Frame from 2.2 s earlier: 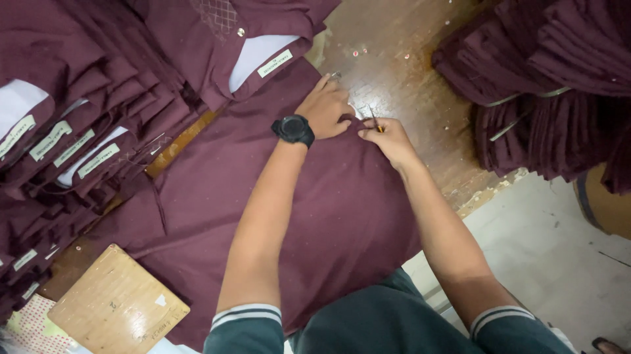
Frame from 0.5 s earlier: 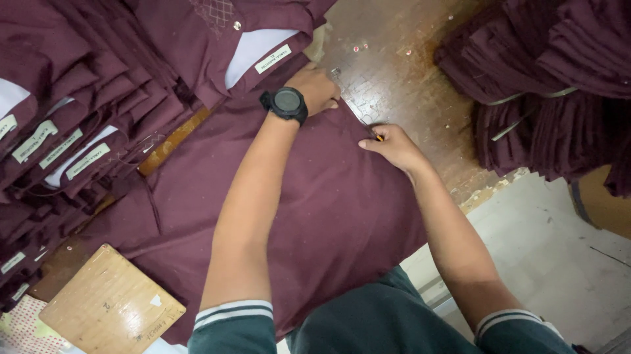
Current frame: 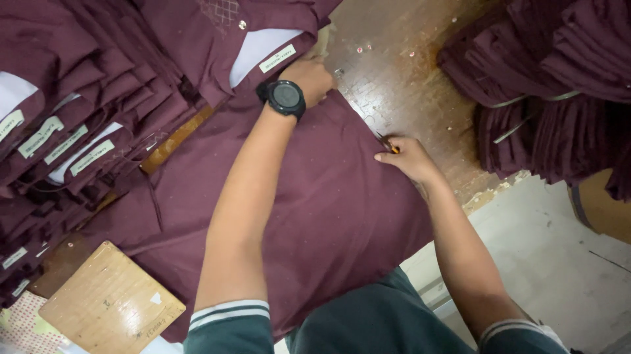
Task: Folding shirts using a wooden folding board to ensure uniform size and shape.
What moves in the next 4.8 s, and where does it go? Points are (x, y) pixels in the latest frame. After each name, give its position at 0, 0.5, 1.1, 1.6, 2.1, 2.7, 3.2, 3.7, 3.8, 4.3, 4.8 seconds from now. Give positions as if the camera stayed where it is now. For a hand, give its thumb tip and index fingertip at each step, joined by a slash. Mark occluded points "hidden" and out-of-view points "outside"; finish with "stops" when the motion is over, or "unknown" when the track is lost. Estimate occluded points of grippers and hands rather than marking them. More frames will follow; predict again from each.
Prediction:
yellow thread snips: (390, 147) (393, 152) (396, 163) (373, 158) (360, 169) (362, 165) (397, 117) (407, 99) stops
plain maroon shirt: (274, 202) (277, 201) (277, 200) (271, 203) (271, 203) (271, 203) (271, 203) (271, 203) (271, 203) (271, 203) (281, 217)
wooden folding board: (112, 302) (112, 302) (112, 302) (112, 302) (112, 302) (112, 302) (112, 302) (108, 311) (111, 307) (85, 338) (85, 338)
left hand: (321, 96)/(328, 89) (318, 85)/(326, 80) (317, 70)/(321, 64) (342, 113)/(349, 102) (339, 131)/(350, 111) (338, 134)/(349, 110) (299, 156)/(300, 132) (145, 314)/(119, 320) (135, 332)/(103, 341) outside (194, 352)/(155, 346)
right hand: (374, 156)/(376, 156) (379, 163)/(382, 163) (386, 170)/(402, 174) (378, 158)/(367, 135) (362, 163)/(354, 140) (369, 176)/(358, 143) (396, 127)/(405, 109) (281, 280)/(269, 263) (265, 294)/(253, 278) (188, 330)/(183, 310) (220, 350)/(225, 352)

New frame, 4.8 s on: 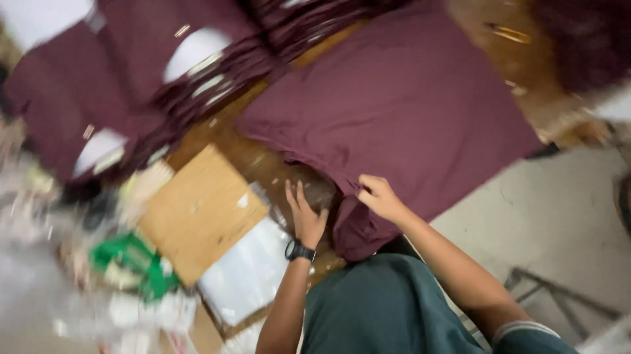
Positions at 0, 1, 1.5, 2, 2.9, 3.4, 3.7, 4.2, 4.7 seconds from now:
plain maroon shirt: (394, 123) outside outside outside outside outside stops
left hand: (324, 206)/(301, 180) outside outside outside outside outside outside outside (554, 257)/(535, 229)
right hand: (358, 194)/(363, 195) outside outside outside outside outside outside outside outside

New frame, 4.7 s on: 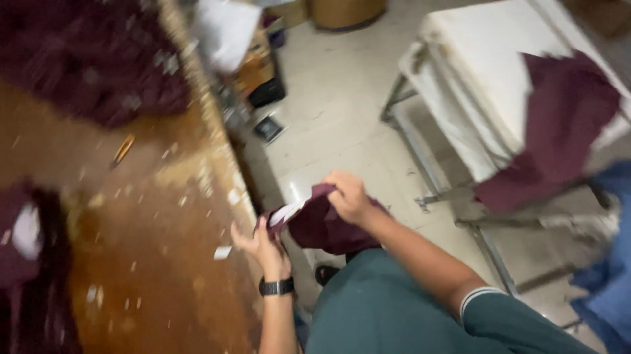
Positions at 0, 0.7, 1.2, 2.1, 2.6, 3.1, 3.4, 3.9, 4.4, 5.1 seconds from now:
maroon shirt with patterned placket: (323, 221) (197, 155) (190, 161) (126, 332) (143, 314) (131, 274) stops
left hand: (262, 217)/(243, 221) (168, 198)/(174, 197) (147, 204)/(147, 197) outside outside outside outside outside outside outside
right hand: (328, 185)/(320, 189) (244, 93)/(243, 94) (257, 75)/(249, 74) outside (171, 246)/(162, 229) (150, 256)/(133, 250) (158, 253)/(141, 249) (130, 170)/(123, 160) (128, 166)/(122, 154) (147, 187)/(131, 181)

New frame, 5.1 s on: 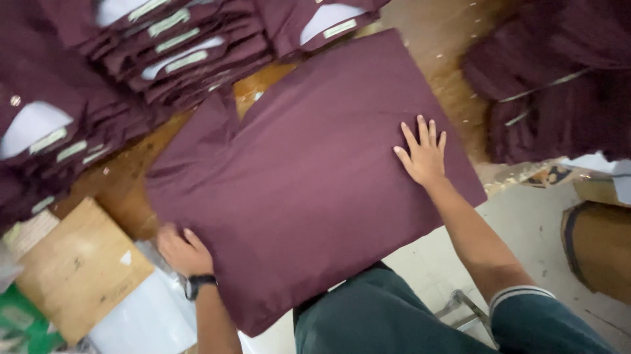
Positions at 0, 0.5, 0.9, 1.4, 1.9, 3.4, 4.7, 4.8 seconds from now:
maroon shirt with patterned placket: (315, 182) (315, 179) (317, 171) (317, 171) (317, 171) (338, 159) (327, 156) (314, 150)
wooden folding board: (84, 270) (84, 270) (84, 270) (84, 270) (64, 277) (210, 248) (167, 255) (167, 255)
left hand: (189, 227)/(175, 222) (166, 222)/(147, 225) (216, 234)/(197, 222) (211, 230)/(192, 220) (122, 285)/(101, 274) (233, 306)/(223, 290) (228, 235)/(207, 228) (257, 235)/(245, 220)
right hand: (398, 149)/(403, 126) (391, 153)/(397, 131) (366, 160)/(369, 134) (360, 168)/(361, 142) (332, 237)/(332, 222) (430, 241)/(445, 237) (371, 190)/(378, 172) (338, 215)/(337, 195)

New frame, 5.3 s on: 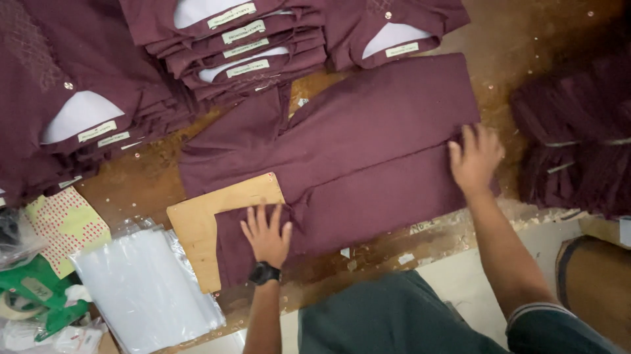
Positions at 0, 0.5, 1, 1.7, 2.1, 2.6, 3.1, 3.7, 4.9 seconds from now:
maroon shirt with patterned placket: (345, 162) (340, 165) (345, 201) (345, 195) (348, 201) (345, 208) (347, 201) (348, 194) (339, 202)
left hand: (288, 220)/(278, 205) (200, 172)/(191, 175) (255, 249)/(233, 231) (215, 242)/(222, 244) (228, 255)/(206, 240) (211, 224)/(194, 209) (343, 230)/(319, 216) (281, 256)/(259, 269) (476, 221)/(473, 205)
right hand: (452, 145)/(464, 128) (431, 73)/(428, 65) (449, 187)/(451, 175) (291, 196)/(295, 186) (304, 218)/(308, 210) (434, 155)/(454, 140) (456, 128)/(461, 113) (475, 112)/(476, 106) (449, 132)/(447, 118)

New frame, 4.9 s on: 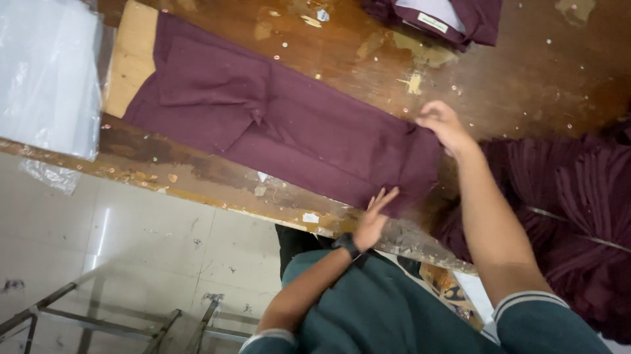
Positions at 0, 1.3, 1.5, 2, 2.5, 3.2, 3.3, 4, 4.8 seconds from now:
maroon shirt with patterned placket: (286, 123) (206, 98) (199, 91) (190, 91) (168, 79) (220, 94) (223, 91) (221, 89) (219, 83)
wooden folding board: (131, 59) (131, 59) (131, 59) (118, 55) (134, 47) (251, 170) (255, 165) (253, 161) (343, 189)
left hand: (384, 215)/(391, 199) (148, 123)/(159, 138) (131, 120)/(141, 131) (96, 101)/(93, 113) (72, 112)/(56, 112) (183, 152)/(180, 149) (185, 150)/(182, 148) (133, 65)/(133, 56) (146, 8)/outside
right hand: (415, 122)/(421, 110) (122, 67)/(131, 66) (102, 49)/(98, 42) (165, 32)/(179, 27) (196, 41)/(195, 19) (276, 105)/(284, 98) (281, 102)/(289, 93) (281, 158)/(287, 161) (337, 241)/(335, 243)

